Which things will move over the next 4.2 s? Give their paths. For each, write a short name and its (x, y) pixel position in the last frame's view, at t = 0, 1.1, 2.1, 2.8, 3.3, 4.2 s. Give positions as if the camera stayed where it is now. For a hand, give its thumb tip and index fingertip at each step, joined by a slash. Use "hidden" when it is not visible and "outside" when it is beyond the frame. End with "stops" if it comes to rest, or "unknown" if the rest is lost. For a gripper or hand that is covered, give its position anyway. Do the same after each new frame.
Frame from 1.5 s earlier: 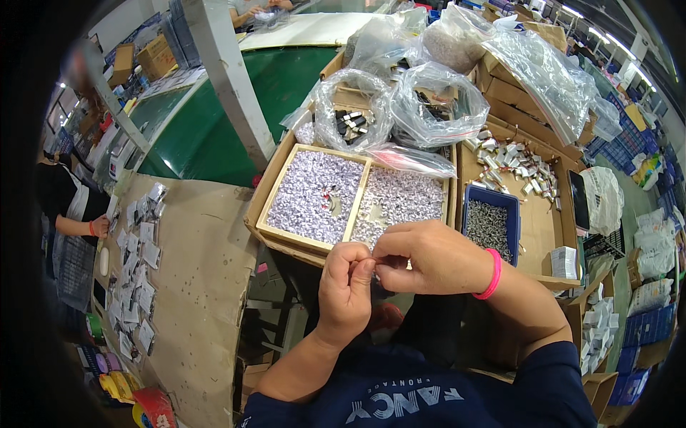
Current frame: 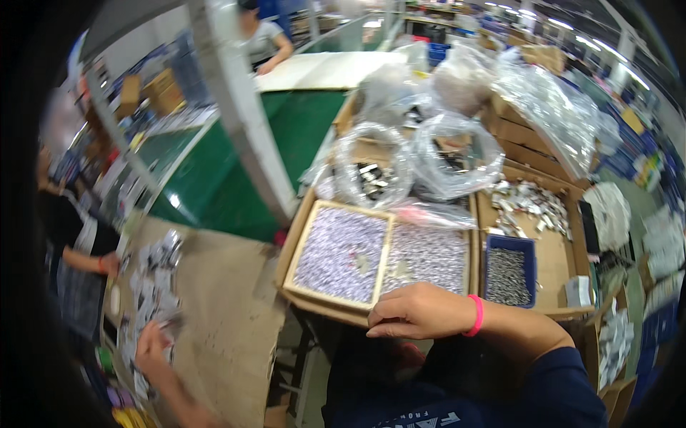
small clear zip bag: hidden (405, 209) (396, 388) (393, 357) (398, 354) (403, 382)
left hand: (156, 328)/(157, 323) (303, 329)/(306, 322) (393, 372)/(393, 367) (393, 363)/(401, 370) (395, 356)/(395, 363) (404, 377)/(396, 371)
right hand: (375, 337)/(376, 327) (421, 216)/(422, 219) (414, 376)/(409, 369) (401, 373)/(401, 367) (401, 361)/(405, 356) (425, 387)/(421, 383)

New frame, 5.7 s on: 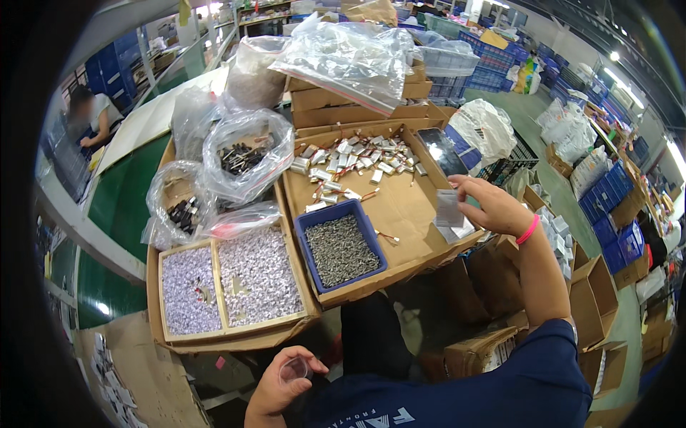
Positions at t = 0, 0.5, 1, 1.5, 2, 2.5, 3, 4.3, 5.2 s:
small clear zip bag: (296, 371) (282, 381) (276, 376) (280, 389) (264, 361) (259, 350) (261, 350) (270, 346) (275, 355)
folded white paper leaflet: (450, 208) (267, 359) (257, 373) (280, 389) (270, 364) (261, 355) (263, 353) (272, 352) (278, 360)
small silver battery with wire lead: hidden hidden hidden hidden hidden hidden hidden (369, 199) (387, 217)
left hand: (309, 384)/(309, 354) (299, 402)/(301, 353) (281, 385)/(292, 354) (243, 364)/(282, 328) (235, 353)/(284, 338) (230, 345)/(274, 332) (231, 343)/(276, 330) (239, 341)/(280, 330) (247, 349)/(287, 340)
right hand: (462, 205)/(462, 197) (289, 329)/(283, 319) (268, 349)/(253, 347) (281, 368)/(267, 363) (282, 350)/(272, 345) (341, 180)/(335, 169) (368, 199)/(358, 200) (378, 210)/(354, 197) (379, 267)/(376, 255)

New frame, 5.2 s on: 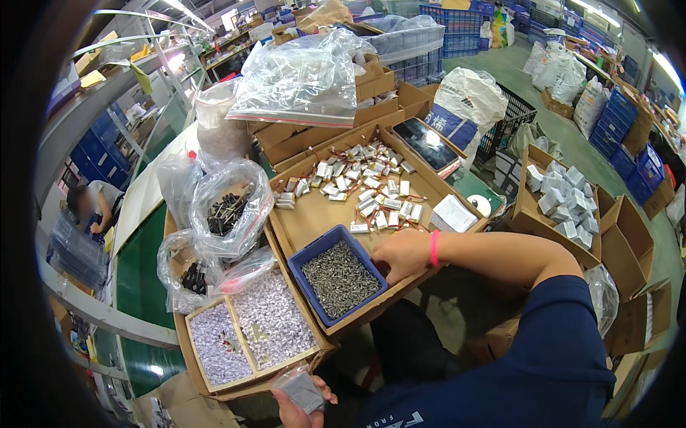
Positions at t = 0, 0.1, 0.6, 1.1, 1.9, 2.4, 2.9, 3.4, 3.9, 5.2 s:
small clear zip bag: (300, 389) (302, 390) (297, 396) (295, 399) (287, 405) (295, 402) (297, 403) (305, 394) (314, 387) (303, 402)
folded white paper leaflet: (303, 394) (305, 394) (301, 399) (298, 402) (290, 408) (298, 405) (300, 406) (307, 397) (315, 391) (305, 405)
small silver battery with wire lead: (383, 228) (386, 230) (399, 241) (399, 241) (391, 242) (390, 257) (393, 261) (387, 247) (273, 380) (261, 411)
small silver battery with wire lead: hidden hidden (403, 226) (409, 208) hidden hidden hidden hidden hidden hidden
left hand: (272, 389)/(309, 373) (273, 390)/(309, 371) (269, 396)/(305, 374) (270, 401)/(302, 378) (262, 406)/(297, 384) (263, 405)/(306, 384) (262, 406)/(306, 381) (266, 399)/(314, 370) (282, 400)/(322, 362) (271, 404)/(320, 380)
right hand: (386, 282)/(382, 270) (382, 283)/(382, 269) (396, 220)/(395, 216) (417, 216)/(419, 215) (390, 249)/(407, 235) (385, 249)/(399, 239) (403, 262)/(408, 251) (398, 247)/(395, 236) (315, 362)/(303, 356) (296, 400)/(283, 393)

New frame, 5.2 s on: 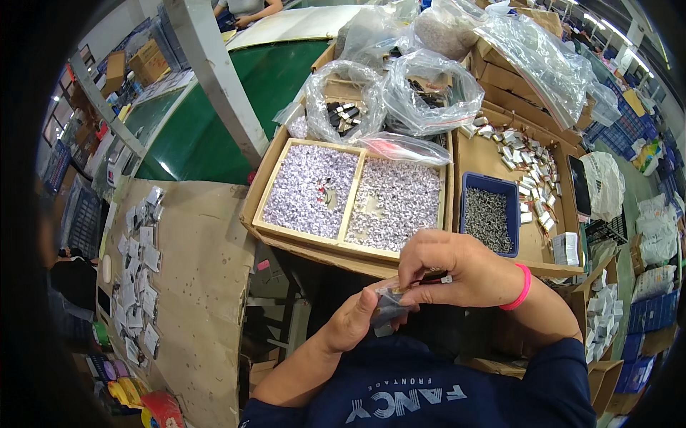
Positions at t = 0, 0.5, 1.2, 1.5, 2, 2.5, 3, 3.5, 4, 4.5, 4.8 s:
small clear zip bag: (390, 304) (380, 295) (357, 289) (339, 290) (318, 273) (308, 277) (304, 275) (359, 285) (379, 306) (388, 304) (390, 303)
folded white paper leaflet: (389, 308) (380, 299) (358, 291) (341, 293) (321, 277) (312, 279) (307, 280) (359, 291) (373, 301) (387, 311) (389, 310)
small silver battery with wire lead: (398, 291) (381, 287) hidden hidden hidden hidden hidden hidden hidden hidden hidden
small black screwdriver: hidden hidden hidden hidden (430, 63) (417, 91) (394, 138) (356, 219) (377, 240) (400, 264) (398, 273)
black USB charger plug: hidden hidden hidden hidden hidden hidden (343, 100) (359, 255) (376, 279) (390, 298) (392, 297)
left hand: (361, 286)/(415, 292) (349, 281)/(403, 279) (363, 292)/(378, 278) (348, 291)/(367, 286) (324, 272)/(340, 261) (301, 265)/(322, 255) (295, 267)/(320, 253) (341, 274)/(381, 271) (365, 298)/(398, 284) (344, 286)/(415, 283) (351, 284)/(418, 281)
right hand: (410, 298)/(403, 283) (408, 278)/(399, 269) (422, 130)/(420, 126) (434, 97)/(433, 98) (429, 69)/(429, 69) (334, 122)/(331, 117) (340, 100)/(345, 99) (362, 247)/(353, 231) (391, 295)/(384, 282) (402, 275)/(392, 261) (404, 270)/(394, 259)

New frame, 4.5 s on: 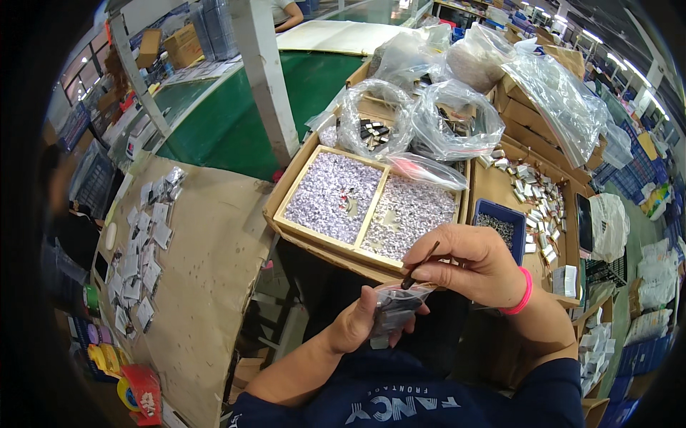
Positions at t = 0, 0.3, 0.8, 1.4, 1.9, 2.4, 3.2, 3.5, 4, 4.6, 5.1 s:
small clear zip bag: (397, 308) (399, 308) (401, 302) (387, 288) (354, 297) (354, 296) (344, 295) (338, 294) (331, 273) (387, 295) (414, 295)
small black screwdriver: (418, 267) (413, 277) (404, 287) (388, 285) hidden hidden hidden hidden hidden hidden hidden
black USB charger plug: (399, 303) (401, 303) (403, 296) (388, 287) (362, 297) (362, 297) (351, 297) (345, 296) (337, 273) (379, 287) (416, 298)
left hand: (360, 285)/(422, 294) (367, 284)/(426, 292) (376, 271)/(426, 279) (397, 298)/(405, 272) (363, 307)/(372, 287) (361, 307)/(371, 285) (351, 306)/(361, 284) (344, 304)/(353, 281) (338, 282)/(347, 265) (396, 294)/(400, 283) (424, 300)/(430, 289)
right hand: (418, 278)/(411, 264) (419, 274)/(411, 264) (411, 266)/(409, 239) (402, 287)/(397, 272) (428, 227)/(429, 218) (409, 223)/(403, 217) (376, 218)/(374, 211) (365, 214)/(364, 217) (352, 196)/(348, 192) (407, 284)/(403, 283) (467, 257)/(461, 250)

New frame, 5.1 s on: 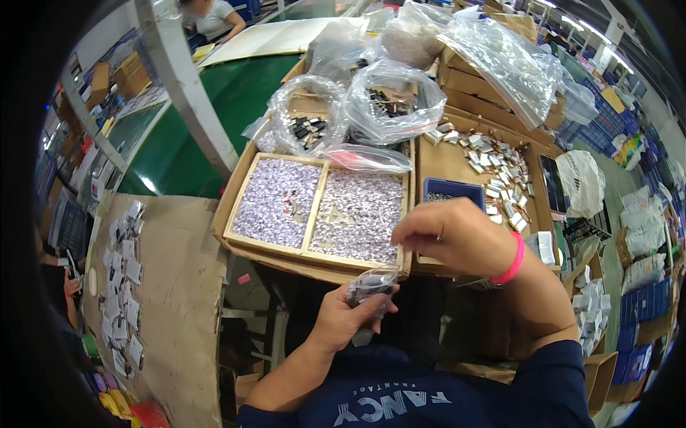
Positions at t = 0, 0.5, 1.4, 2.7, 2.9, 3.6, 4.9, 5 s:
small clear zip bag: (371, 291) (359, 291) (363, 292) (332, 308) (342, 310) (259, 288) hidden hidden
left hand: (381, 295)/(388, 282) (370, 298)/(372, 278) (373, 300)/(379, 284) (349, 303)/(348, 295) (343, 305)/(341, 297) (238, 279)/(239, 273) (299, 290)/(303, 283) (301, 292)/(304, 284)
right hand: (415, 245)/(407, 238) (453, 233)/(452, 229) (386, 286)/(377, 272) (355, 302)/(358, 297) (358, 306)/(366, 302) (360, 285)/(361, 285) (366, 164)/(369, 168) (364, 164)/(367, 169)

